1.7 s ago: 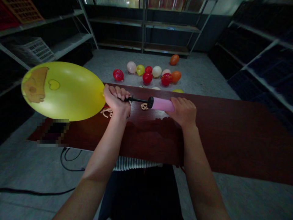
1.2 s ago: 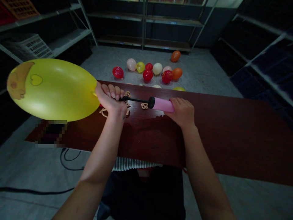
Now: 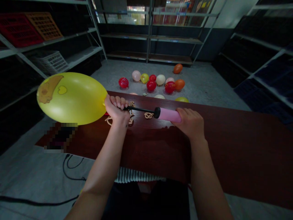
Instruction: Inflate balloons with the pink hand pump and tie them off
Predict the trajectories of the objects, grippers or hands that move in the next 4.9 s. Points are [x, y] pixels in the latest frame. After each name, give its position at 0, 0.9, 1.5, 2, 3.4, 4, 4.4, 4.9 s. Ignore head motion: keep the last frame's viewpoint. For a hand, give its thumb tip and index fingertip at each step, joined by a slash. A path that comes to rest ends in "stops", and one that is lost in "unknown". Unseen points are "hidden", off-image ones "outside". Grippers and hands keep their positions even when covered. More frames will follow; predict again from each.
yellow balloon with bear print: [72, 98] [86, 94] [71, 95] [79, 96] [76, 96] [84, 95] [75, 99] [72, 98]
pink hand pump: [166, 114] [150, 117] [163, 114] [154, 118] [156, 117] [152, 117] [159, 116] [161, 116]
left hand: [107, 91]/[114, 106] [117, 93]/[125, 108] [107, 94]/[111, 106] [119, 94]/[125, 109] [110, 92]/[120, 109] [117, 94]/[125, 110] [112, 94]/[120, 110] [109, 96]/[116, 109]
right hand: [171, 118]/[176, 113] [156, 122]/[159, 114] [170, 117]/[175, 111] [159, 123]/[163, 117] [161, 122]/[165, 116] [156, 122]/[160, 116] [166, 119]/[170, 113] [167, 120]/[170, 116]

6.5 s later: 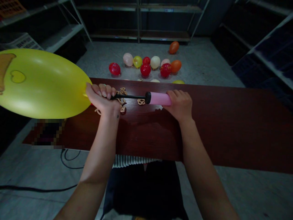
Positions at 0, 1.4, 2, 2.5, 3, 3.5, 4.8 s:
yellow balloon with bear print: [42, 84] [57, 86] [56, 80] [54, 81] [41, 80] [67, 77] [56, 78]
pink hand pump: [157, 98] [158, 98] [146, 103] [147, 103] [156, 101] [145, 105] [143, 105]
left hand: [86, 80]/[99, 95] [76, 83]/[89, 92] [104, 81]/[114, 96] [102, 82]/[109, 98] [91, 81]/[100, 96] [111, 85]/[117, 97] [109, 85]/[115, 97]
right hand: [162, 102]/[167, 96] [166, 98]/[171, 94] [152, 110]/[157, 102] [155, 107]/[158, 101] [164, 105]/[166, 100] [150, 111]/[154, 103] [150, 111]/[155, 104]

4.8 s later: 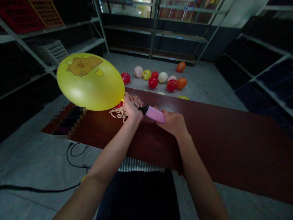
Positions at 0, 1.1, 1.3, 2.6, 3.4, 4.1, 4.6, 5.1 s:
yellow balloon with bear print: [91, 81] [72, 83] [79, 81] [83, 82] [149, 53] [136, 69] [172, 73] [157, 71]
pink hand pump: [153, 114] [165, 111] [157, 113] [155, 112] [160, 138] [162, 120] stops
left hand: [128, 92]/[131, 103] [112, 89]/[118, 100] [120, 88]/[126, 102] [125, 84]/[131, 102] [147, 83]/[145, 92] [153, 93]/[154, 101] [153, 103]/[150, 106] [155, 107]/[151, 109]
right hand: [158, 120]/[162, 115] [168, 117]/[172, 113] [161, 120]/[165, 114] [159, 119]/[161, 112] [151, 126]/[152, 114] [156, 112]/[148, 101] [157, 105]/[153, 99] [157, 105]/[153, 106]

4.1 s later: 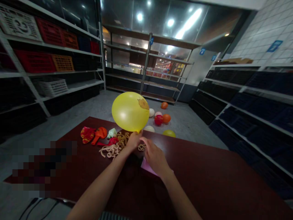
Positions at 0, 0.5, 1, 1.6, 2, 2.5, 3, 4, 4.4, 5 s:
yellow balloon with bear print: [130, 112] [157, 116] [146, 114] [165, 120] [163, 120] [154, 120] [155, 120] [153, 120] [151, 121] [151, 122]
short beige string: [142, 147] [142, 147] [142, 147] [142, 147] [142, 143] [145, 143] [146, 140] [142, 133] [146, 130] [152, 138]
left hand: [143, 131]/[144, 138] [144, 141]/[140, 143] [145, 145]/[142, 146] [140, 146]/[141, 146] [137, 144]/[139, 144] [151, 139]/[149, 138] [149, 139]/[149, 137] [138, 125]/[136, 126] [147, 133]/[144, 130] [150, 142]/[151, 135]
right hand: [146, 150]/[139, 139] [147, 143]/[143, 136] [147, 142]/[143, 143] [156, 137]/[154, 136] [154, 137]/[154, 136] [151, 137]/[151, 137] [153, 136]/[152, 136] [152, 136]/[151, 136] [148, 138]/[146, 139] [149, 140]/[147, 139]

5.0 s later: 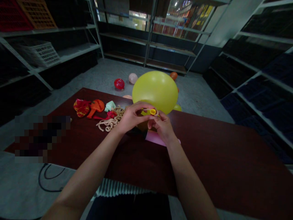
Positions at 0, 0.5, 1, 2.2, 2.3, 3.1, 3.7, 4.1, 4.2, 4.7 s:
yellow balloon with bear print: [155, 92] [150, 91] [146, 90] [160, 81] [161, 80] [158, 78] [157, 76] [148, 74] [158, 71] [168, 66]
short beige string: [157, 114] [154, 115] hidden [142, 106] [141, 108] [150, 109] [171, 100] [168, 105] [166, 101] [164, 100]
left hand: [154, 118]/[154, 109] [150, 113]/[155, 112] [151, 118]/[162, 113] [150, 83]/[149, 84] [151, 83]/[150, 83] [162, 83]/[158, 86] [163, 96]/[162, 95] [168, 99]/[170, 104] [160, 90]/[162, 93] [160, 93]/[157, 96]
right hand: [152, 115]/[150, 114] [151, 113]/[146, 115] [155, 109]/[147, 109] [155, 95]/[151, 96] [154, 95]/[149, 96] [151, 95]/[150, 97] [172, 85]/[166, 93] [171, 87]/[166, 92] [166, 89]/[164, 97] [168, 88]/[162, 98]

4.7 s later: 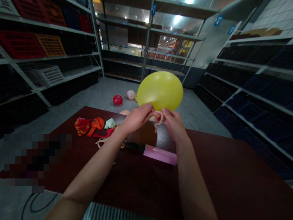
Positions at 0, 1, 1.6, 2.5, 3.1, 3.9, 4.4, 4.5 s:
yellow balloon with bear print: [160, 92] [155, 104] [154, 102] [157, 103] [149, 103] [153, 101] [156, 102] [157, 103]
short beige string: [159, 119] [153, 114] [163, 110] [162, 112] [159, 109] [155, 111] [151, 112] [152, 112]
left hand: [155, 113]/[153, 115] [158, 107]/[153, 108] [156, 109]/[158, 105] [154, 110]/[162, 109] [156, 109]/[158, 110] [153, 108]/[153, 109] [151, 109]/[150, 115] [151, 108]/[149, 115]
right hand: [161, 109]/[158, 116] [149, 114]/[149, 115] [157, 108]/[157, 111] [155, 109]/[154, 110] [161, 109]/[158, 108] [159, 111]/[155, 111] [156, 112]/[151, 111] [155, 113]/[151, 111]

